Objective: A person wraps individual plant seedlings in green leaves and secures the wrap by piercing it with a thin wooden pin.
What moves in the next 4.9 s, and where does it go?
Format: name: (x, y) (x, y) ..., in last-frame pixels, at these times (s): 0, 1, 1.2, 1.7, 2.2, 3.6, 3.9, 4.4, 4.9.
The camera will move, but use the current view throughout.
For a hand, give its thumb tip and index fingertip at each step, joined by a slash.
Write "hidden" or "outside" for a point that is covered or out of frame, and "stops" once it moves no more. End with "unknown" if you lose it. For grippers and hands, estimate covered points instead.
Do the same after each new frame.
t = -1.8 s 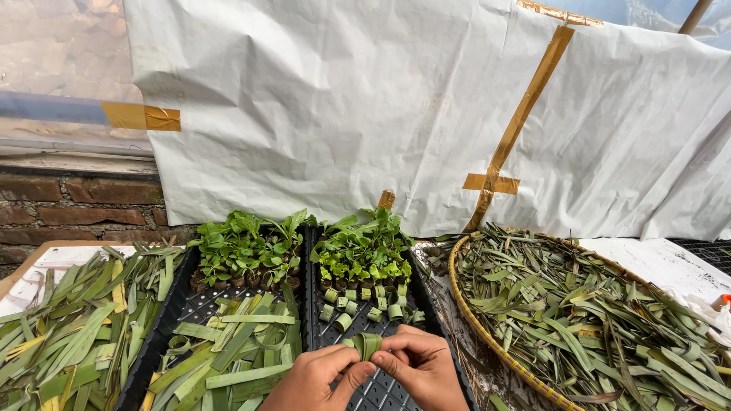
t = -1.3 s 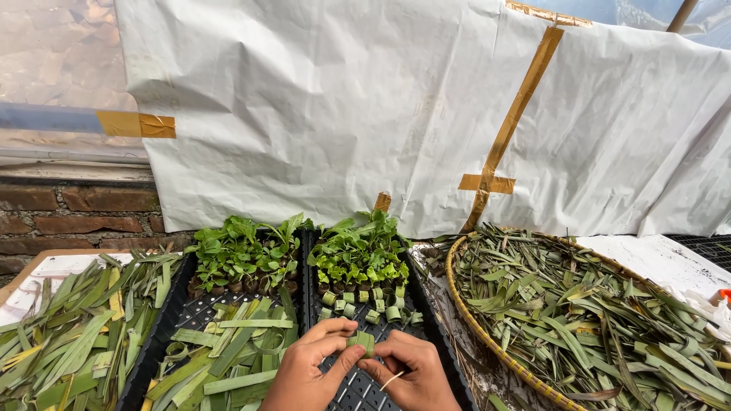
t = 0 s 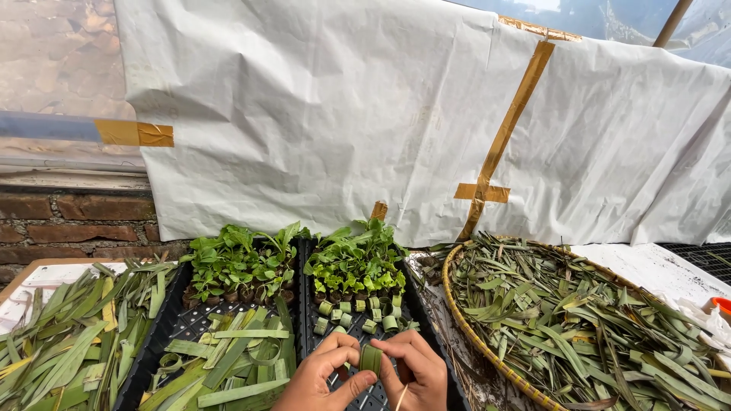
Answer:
rolled green leaf strip: (370, 360) (365, 342) (367, 348) (361, 343) stops
thin wooden pin: (401, 397) hidden hidden hidden (427, 376) (413, 389) (413, 390) (418, 386) (440, 361)
left hand: (373, 371)/(370, 373) (361, 361)/(361, 340) (365, 367)/(372, 359) (359, 356)/(366, 345) (365, 359)/(373, 345) (369, 362)/(372, 348) (370, 362)/(371, 343) (371, 362)/(372, 346) (361, 355)/(364, 345)
right hand: (376, 354)/(371, 343) (370, 359)/(371, 364) (371, 364)/(374, 369) (367, 359)/(380, 356) (441, 361)/(402, 355) (376, 357)/(384, 373) (374, 355)/(381, 372) (375, 350)/(381, 365) (384, 355)/(396, 354)

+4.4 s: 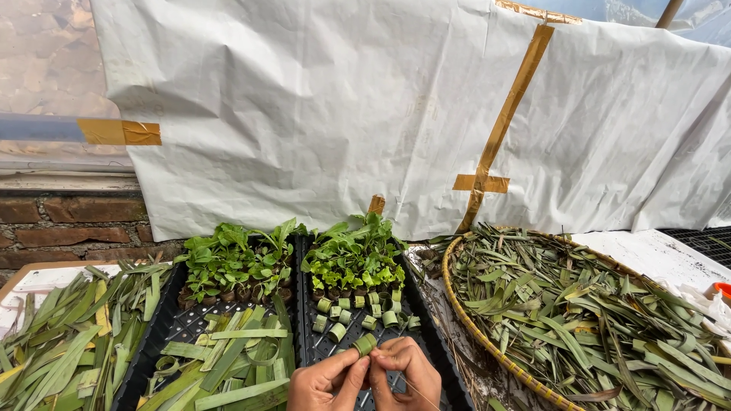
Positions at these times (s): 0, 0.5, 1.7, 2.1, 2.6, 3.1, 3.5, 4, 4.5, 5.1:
rolled green leaf strip: (365, 344) (361, 341) (361, 353) (360, 357) (360, 360) (357, 349) (356, 347) (350, 341) (357, 337) (350, 333)
thin wooden pin: (416, 389) (438, 361) (427, 349) (423, 341) (422, 347) (425, 353) (421, 350) (416, 390) (401, 394) (385, 398)
left hand: (367, 363)/(368, 346) (357, 357)/(360, 346) (357, 368)/(365, 360) (357, 372)/(365, 362) (357, 371)/(366, 357) (359, 371)/(366, 350) (358, 367)/(361, 359) (356, 360)/(359, 356) (359, 354)/(359, 359) (352, 350)/(355, 351)
right hand: (370, 352)/(376, 368) (381, 356)/(393, 355) (375, 351)/(393, 354) (375, 353)/(390, 355) (370, 359)/(385, 362) (369, 358)/(383, 359) (370, 361)/(377, 354) (362, 356)/(369, 361) (376, 347)/(383, 343) (359, 360)/(360, 364)

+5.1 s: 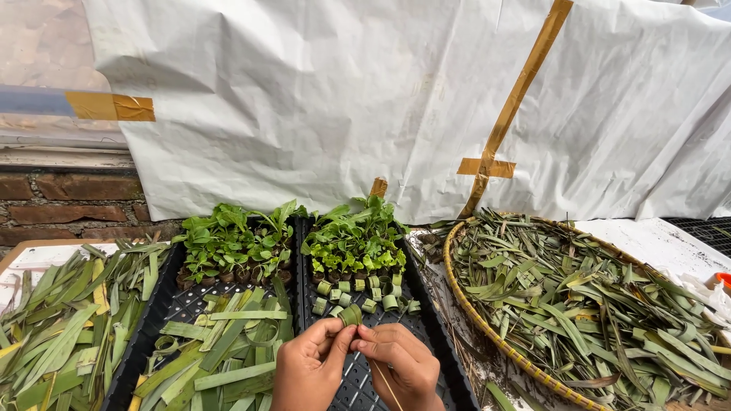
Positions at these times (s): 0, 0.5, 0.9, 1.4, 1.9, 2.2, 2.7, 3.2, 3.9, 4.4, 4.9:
rolled green leaf strip: (351, 316) (359, 322) (362, 326) (356, 325) (356, 330) (363, 334) (363, 328) (370, 344) (378, 357) (370, 341) (381, 340)
thin wooden pin: (386, 382) (435, 346) (439, 354) (394, 404) (464, 373) (453, 369) (421, 361) (405, 346) (382, 325) (407, 308) (394, 312)
left hand: (353, 333)/(356, 334) (361, 339)/(366, 338) (363, 337)/(367, 336) (361, 332)/(350, 357) (357, 334)/(365, 346) (362, 338)/(376, 339) (368, 344)/(371, 336) (359, 354)/(381, 350) (371, 354)/(382, 369) (368, 357)/(368, 359) (381, 381)/(376, 381)
right hand: (360, 343)/(361, 347) (378, 340)/(387, 336) (381, 342)/(388, 346) (359, 364)/(363, 365) (409, 350)/(423, 356) (398, 351)/(413, 354) (392, 340)/(379, 321) (376, 345)/(383, 337) (384, 366)/(372, 340) (414, 319)/(391, 345) (401, 336)/(379, 363)

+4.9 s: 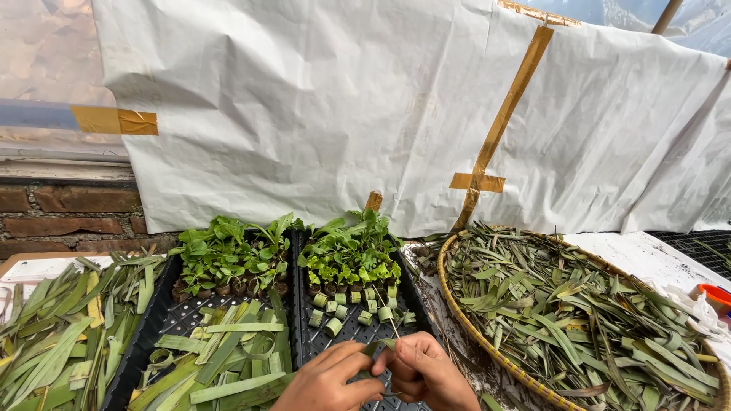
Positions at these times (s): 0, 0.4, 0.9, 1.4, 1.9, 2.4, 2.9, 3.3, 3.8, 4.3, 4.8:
rolled green leaf strip: (378, 347) (394, 352) (381, 342) (381, 335) (370, 344) (375, 341) (371, 348) (373, 340) (368, 347) (365, 342) (335, 317)
thin wooden pin: (391, 320) (404, 325) hidden hidden hidden hidden (385, 357) (391, 358) (376, 405) (397, 356) (404, 356)
left hand: (379, 387)/(374, 388) (383, 399)/(378, 390) (382, 385)/(383, 382) (369, 369)/(367, 360) (365, 354)/(369, 343) (364, 353)/(369, 344) (368, 352)/(367, 345) (367, 349)/(358, 331) (370, 359)/(379, 352) (366, 352)/(363, 370) (343, 334)/(351, 327)
right hand: (398, 343)/(377, 370) (408, 353)/(403, 361) (397, 341)/(401, 353) (390, 340)/(384, 336) (369, 353)/(364, 346) (382, 347)/(381, 347) (371, 362)/(368, 356) (372, 359)/(369, 352) (382, 355)/(380, 356) (374, 365)/(370, 356) (373, 360)/(368, 323)

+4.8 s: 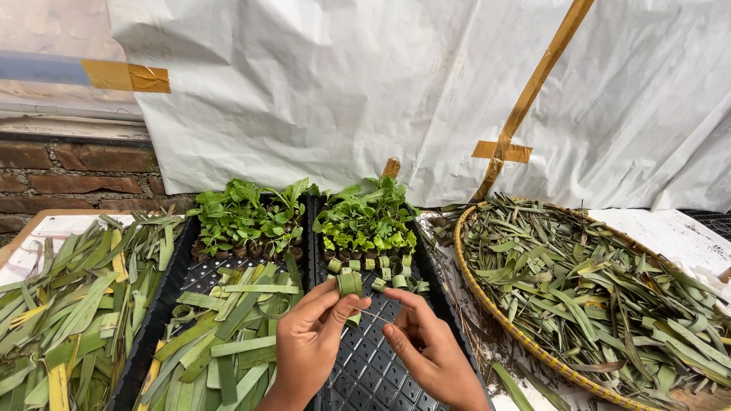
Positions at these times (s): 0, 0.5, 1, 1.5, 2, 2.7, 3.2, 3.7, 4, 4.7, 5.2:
rolled green leaf strip: (349, 285) (364, 295) (366, 292) (371, 295) (379, 301) (381, 303) (383, 305) (379, 304) (378, 303) (381, 307) (374, 300)
thin wooden pin: (419, 326) (427, 327) (433, 342) (420, 363) (428, 368) (426, 369) (418, 363) (419, 368) (417, 366) (426, 363) (432, 354)
left hand: (357, 303)/(365, 295) (363, 304)/(376, 295) (368, 306)/(380, 300) (375, 313)/(387, 307) (382, 315)/(389, 331) (384, 319)/(393, 328) (383, 322)/(396, 321) (381, 318)/(391, 327) (378, 317)/(384, 323) (381, 324)/(395, 313) (375, 315)/(387, 308)
right hand: (387, 328)/(382, 292) (426, 334)/(428, 326) (412, 335)/(412, 324) (384, 325)/(392, 319) (394, 327)/(409, 340) (393, 324)/(410, 340) (391, 327)/(405, 340) (388, 328)/(404, 344) (388, 329)/(404, 344) (390, 329)/(405, 346) (388, 325)/(392, 322)

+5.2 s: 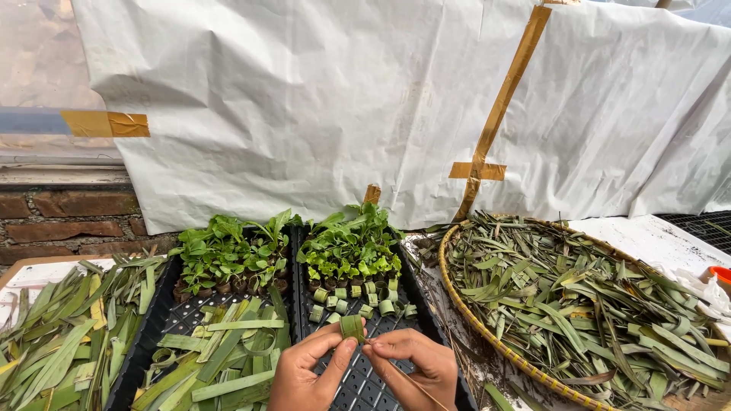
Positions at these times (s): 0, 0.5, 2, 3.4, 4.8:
thin wooden pin: (409, 379) (422, 353) (426, 338) (418, 359) (416, 351)
left hand: (353, 343)/(366, 335) (352, 342)/(358, 338) (349, 345)/(362, 339) (346, 350)/(358, 345) (346, 349)/(350, 340)
right hand: (365, 353)/(368, 349) (373, 348)/(373, 344) (376, 336)/(396, 338) (372, 342)/(388, 351) (370, 349)/(377, 344)

